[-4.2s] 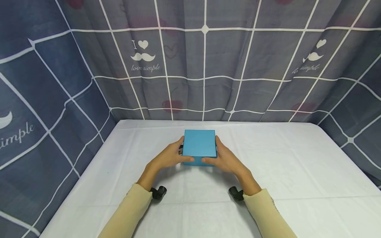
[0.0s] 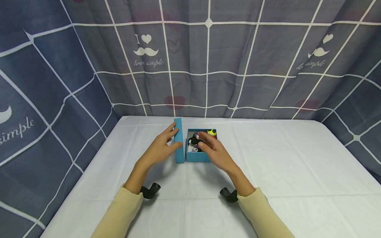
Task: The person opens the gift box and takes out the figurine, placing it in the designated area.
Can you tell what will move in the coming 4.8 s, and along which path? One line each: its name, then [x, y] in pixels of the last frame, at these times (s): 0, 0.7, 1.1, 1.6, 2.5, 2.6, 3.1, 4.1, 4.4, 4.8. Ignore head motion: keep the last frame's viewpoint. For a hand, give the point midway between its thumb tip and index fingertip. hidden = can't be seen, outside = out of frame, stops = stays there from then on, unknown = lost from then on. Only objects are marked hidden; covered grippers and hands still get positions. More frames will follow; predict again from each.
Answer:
blue gift box lid: [179, 140] [169, 143] [166, 148] stops
left hand: [179, 135] [158, 137] [152, 144] [157, 141] [189, 146] stops
right hand: [197, 138] [199, 140] [201, 139] [200, 131] [198, 132] stops

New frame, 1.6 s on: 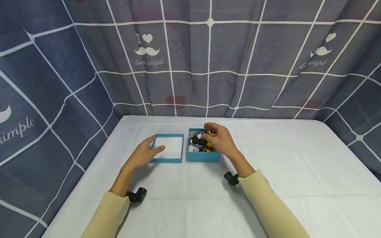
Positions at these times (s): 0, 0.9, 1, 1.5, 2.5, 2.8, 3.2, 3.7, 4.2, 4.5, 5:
small blue and white figurine: [199, 136] [199, 135] [199, 135] [200, 135] [200, 134] [200, 134] [200, 133] [202, 133] [205, 131] [207, 130] [212, 129]
left hand: [158, 141] [190, 146] stops
right hand: [202, 131] [199, 132] [198, 132] [197, 135] [197, 134] [197, 134] [196, 133] [198, 133] [203, 132] [205, 131] [210, 131]

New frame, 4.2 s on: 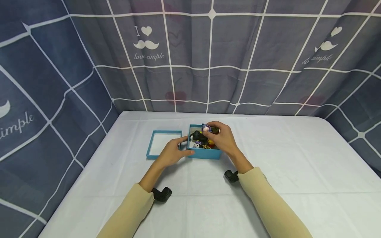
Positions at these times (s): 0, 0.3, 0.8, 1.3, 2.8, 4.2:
small blue and white figurine: [206, 128] [208, 127] [214, 126] [220, 127] [230, 138] [228, 142]
right hand: [203, 129] [206, 128] [211, 128] [219, 128] [228, 139] [228, 143]

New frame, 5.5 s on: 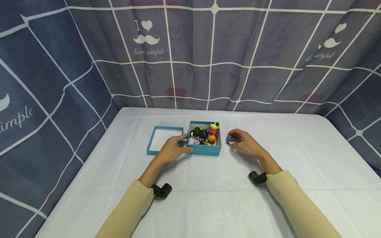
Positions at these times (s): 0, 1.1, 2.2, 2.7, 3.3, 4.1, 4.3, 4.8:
right hand: [229, 141] [228, 129] [213, 127] [214, 127] [213, 127] [212, 125] stops

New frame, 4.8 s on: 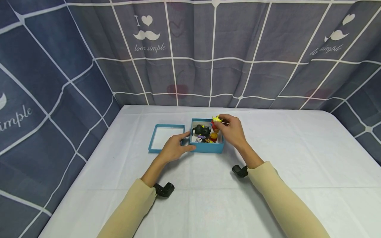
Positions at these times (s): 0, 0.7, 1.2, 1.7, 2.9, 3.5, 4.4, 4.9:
yellow and red figurine: [216, 123] [217, 124] [218, 124] [222, 123] [243, 125] [246, 129] [243, 132] [244, 133]
right hand: [215, 119] [215, 121] [217, 120] [220, 119] [243, 123] [245, 127] [245, 130] [245, 130]

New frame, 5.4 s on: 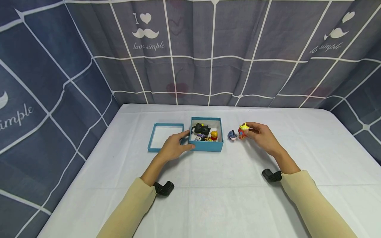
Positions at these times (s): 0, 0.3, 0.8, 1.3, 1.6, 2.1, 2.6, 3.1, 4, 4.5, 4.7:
right hand: [244, 128] [244, 128] [246, 122] [240, 119] [230, 121] [213, 125] [203, 125] stops

